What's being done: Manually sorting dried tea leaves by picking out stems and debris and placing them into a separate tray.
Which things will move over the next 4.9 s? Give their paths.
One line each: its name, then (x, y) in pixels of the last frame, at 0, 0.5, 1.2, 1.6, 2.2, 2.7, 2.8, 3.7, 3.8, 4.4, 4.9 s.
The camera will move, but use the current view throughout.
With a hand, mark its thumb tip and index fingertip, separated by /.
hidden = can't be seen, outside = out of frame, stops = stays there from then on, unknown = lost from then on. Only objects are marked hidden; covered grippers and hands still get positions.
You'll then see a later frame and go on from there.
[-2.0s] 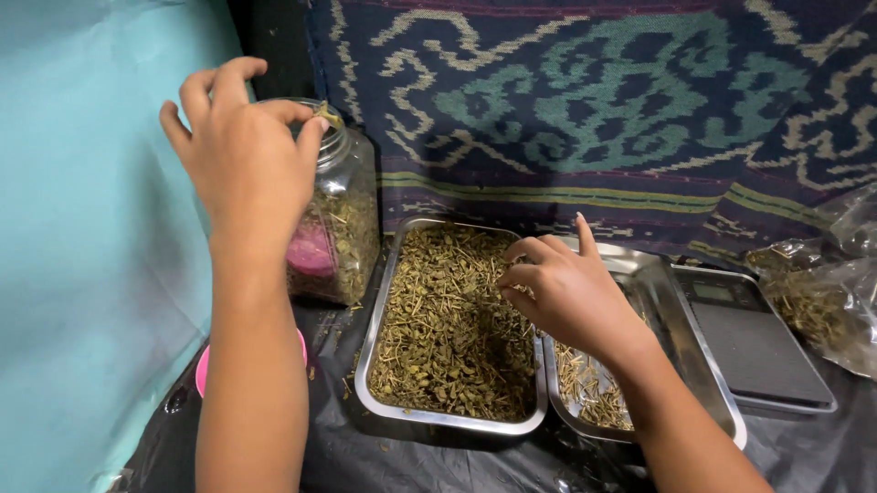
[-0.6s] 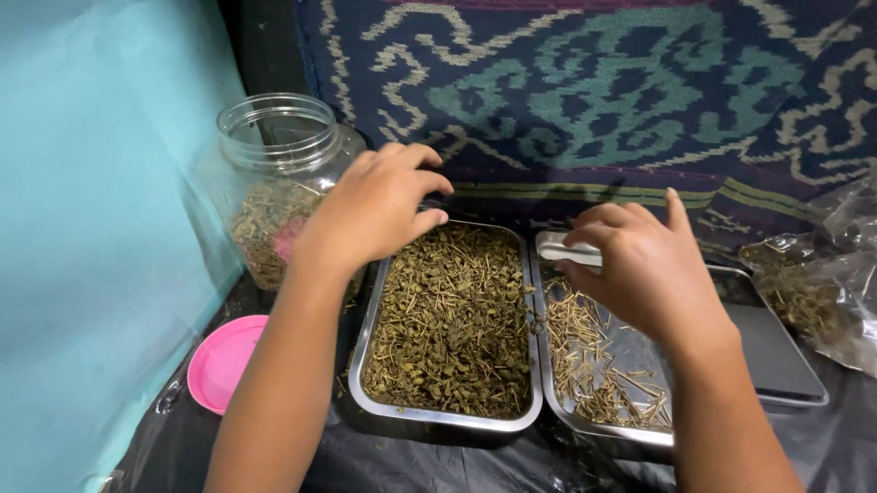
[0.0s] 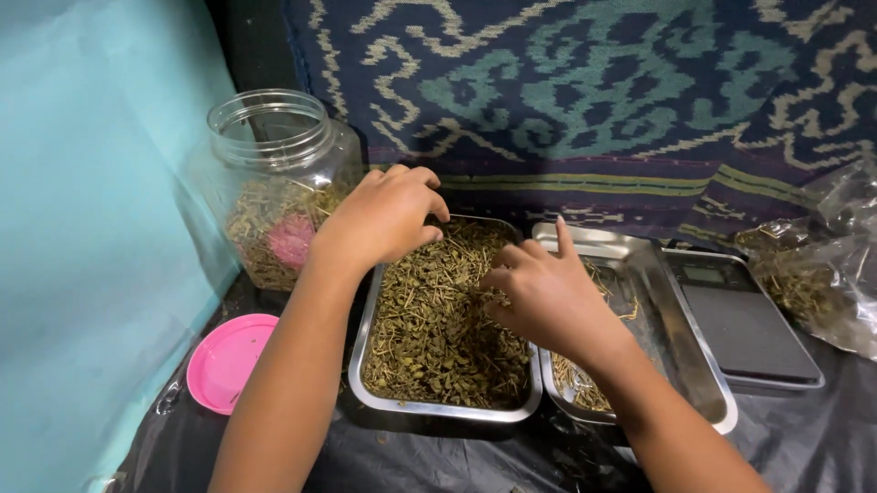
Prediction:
dried green tea leaf: hidden hidden hidden hidden (472, 257) (385, 144) (349, 111) hidden hidden hidden hidden
left hand: (438, 236)/(439, 222) (440, 242)/(438, 218) (443, 249)/(442, 216) (462, 260)/(465, 242) (460, 255)/(461, 252) (370, 152)/(371, 157) (338, 121)/(335, 124) (458, 201)/(450, 193) (460, 221)/(454, 209) (447, 228)/(449, 222) (459, 258)/(465, 249)
right hand: (489, 310)/(488, 288) (467, 343)/(455, 318) (486, 292)/(488, 290) (485, 281)/(497, 274) (481, 262)/(485, 257) (482, 280)/(489, 270) (477, 279)/(486, 269) (478, 317)/(473, 296) (478, 319)/(472, 299) (480, 325)/(481, 318) (481, 277)/(490, 272)

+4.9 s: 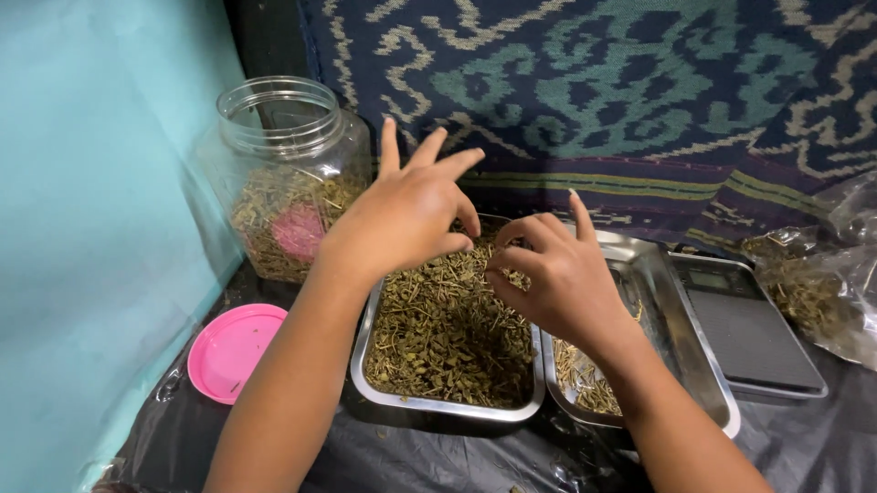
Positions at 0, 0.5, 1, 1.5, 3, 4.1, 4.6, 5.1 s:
dried green tea leaf: hidden (489, 262) (377, 121) hidden hidden hidden hidden hidden
thin dried tea stem: hidden hidden hidden hidden hidden hidden (473, 289) (527, 283)
left hand: (468, 254)/(474, 245) (478, 266)/(474, 264) (368, 120)/(363, 118) (448, 149)/(435, 113) (462, 206)/(469, 158) (451, 238)/(451, 239) stops
right hand: (489, 274)/(498, 270) (495, 259)/(507, 261) (487, 262)/(496, 242) (492, 298)/(492, 264) (516, 316)/(508, 323) (487, 297)/(490, 301) (488, 296)/(501, 293) (546, 276)/(568, 287)

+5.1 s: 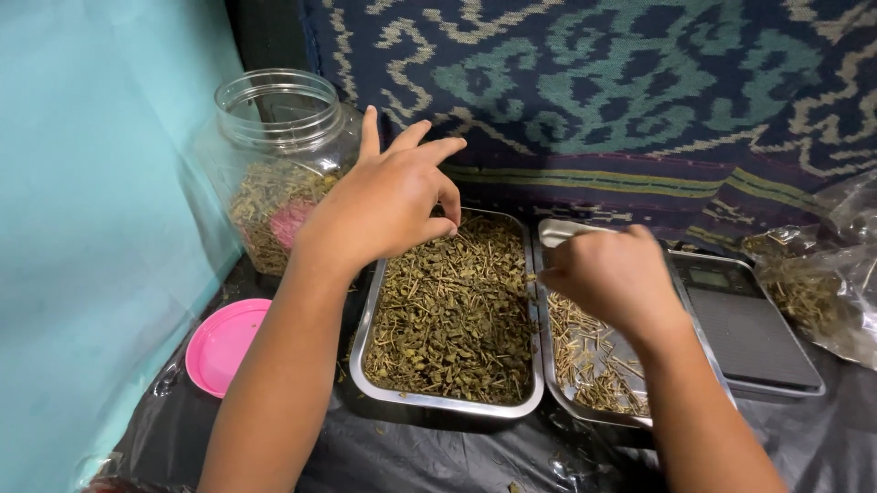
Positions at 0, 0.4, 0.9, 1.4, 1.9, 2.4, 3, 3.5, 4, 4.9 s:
thin dried tea stem: hidden hidden hidden hidden (487, 279) (566, 236) hidden hidden hidden hidden
right hand: (546, 272)/(569, 283) (508, 303)/(513, 281) (488, 306)/(488, 307) (504, 286)/(505, 293) (498, 285)/(502, 282) (577, 242)/(584, 231) (493, 327)/(477, 301) (490, 324)/(492, 320) (478, 318)/(468, 319) (474, 296)/(479, 284)

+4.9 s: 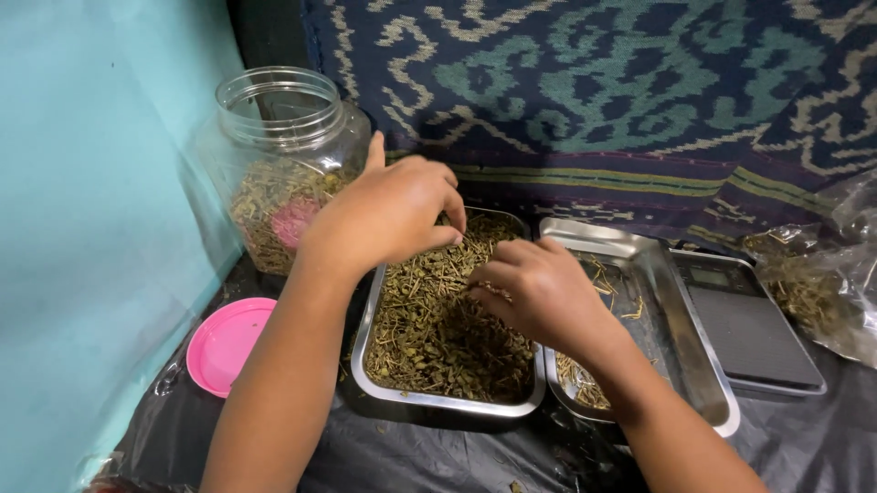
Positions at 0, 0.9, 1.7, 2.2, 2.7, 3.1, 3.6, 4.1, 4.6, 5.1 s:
left hand: (458, 238)/(455, 239) (440, 219)/(438, 215) (471, 211)/(470, 200) (469, 251)/(474, 243) (475, 269)/(465, 249) (467, 252)/(460, 247) (305, 95)/(304, 81) (437, 149)/(432, 108) (478, 242)/(482, 223) (478, 261)/(468, 251)
right hand: (475, 295)/(480, 283) (485, 286)/(491, 277) (492, 312)/(493, 295) (496, 299)/(495, 297) (485, 274)/(499, 264) (486, 265)/(499, 262) (475, 290)/(494, 282) (496, 320)/(499, 317) (487, 268)/(490, 266) (491, 256)/(496, 254)

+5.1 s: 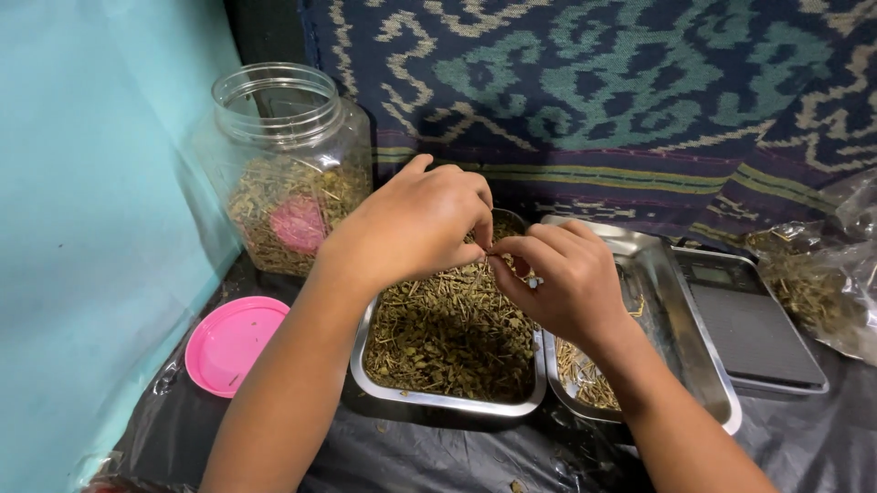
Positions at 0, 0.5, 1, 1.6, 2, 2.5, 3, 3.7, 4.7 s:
dried green tea leaf: hidden hidden hidden hidden hidden hidden hidden (486, 243) (358, 99)
left hand: (479, 260)/(469, 249) (475, 246)/(462, 239) (472, 241)/(454, 242) (470, 250)/(451, 245) (470, 249)/(450, 240) (472, 249)/(463, 228) (471, 252)/(451, 247) (485, 248)/(451, 261) (344, 101)/(339, 110)
right hand: (491, 254)/(497, 252) (500, 245)/(501, 244) (504, 240)/(506, 235) (500, 272)/(500, 266) (491, 343)/(480, 318) (473, 388)/(465, 361) (477, 298)/(481, 286) (494, 249)/(491, 244) (474, 307)/(481, 291)

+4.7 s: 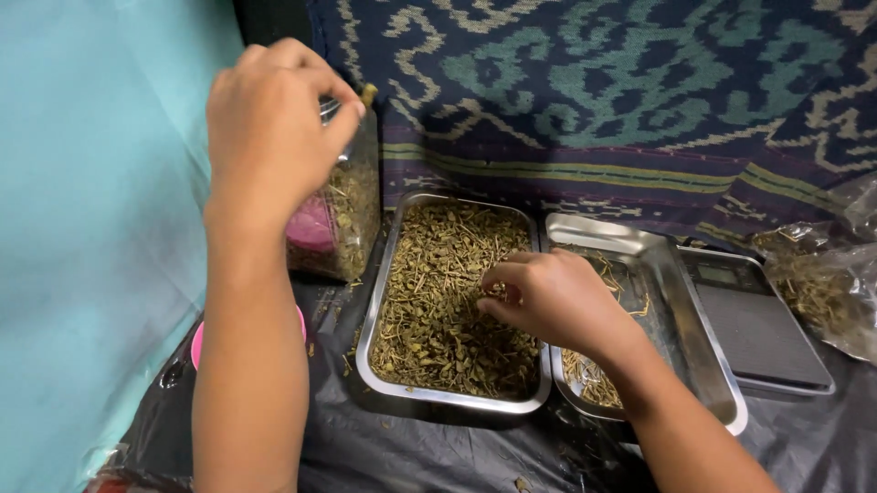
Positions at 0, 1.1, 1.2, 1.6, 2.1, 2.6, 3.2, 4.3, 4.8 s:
dried green tea leaf: hidden hidden hidden (498, 254) (383, 111) hidden hidden hidden hidden
left hand: (354, 99)/(348, 107) (465, 165)/(453, 141) (475, 215)/(473, 191) (494, 251)/(485, 242) (364, 107)/(358, 106) (361, 77)/(338, 46) (484, 248)/(478, 240) (457, 256)/(454, 249) (460, 264)/(455, 259)
right hand: (480, 305)/(487, 290) (468, 323)/(463, 309) (473, 301)/(477, 295) (500, 262)/(506, 254) (490, 289)/(489, 284) (480, 306)/(483, 287) (495, 318)/(493, 305) (513, 278)/(512, 270) (509, 282)/(509, 280)

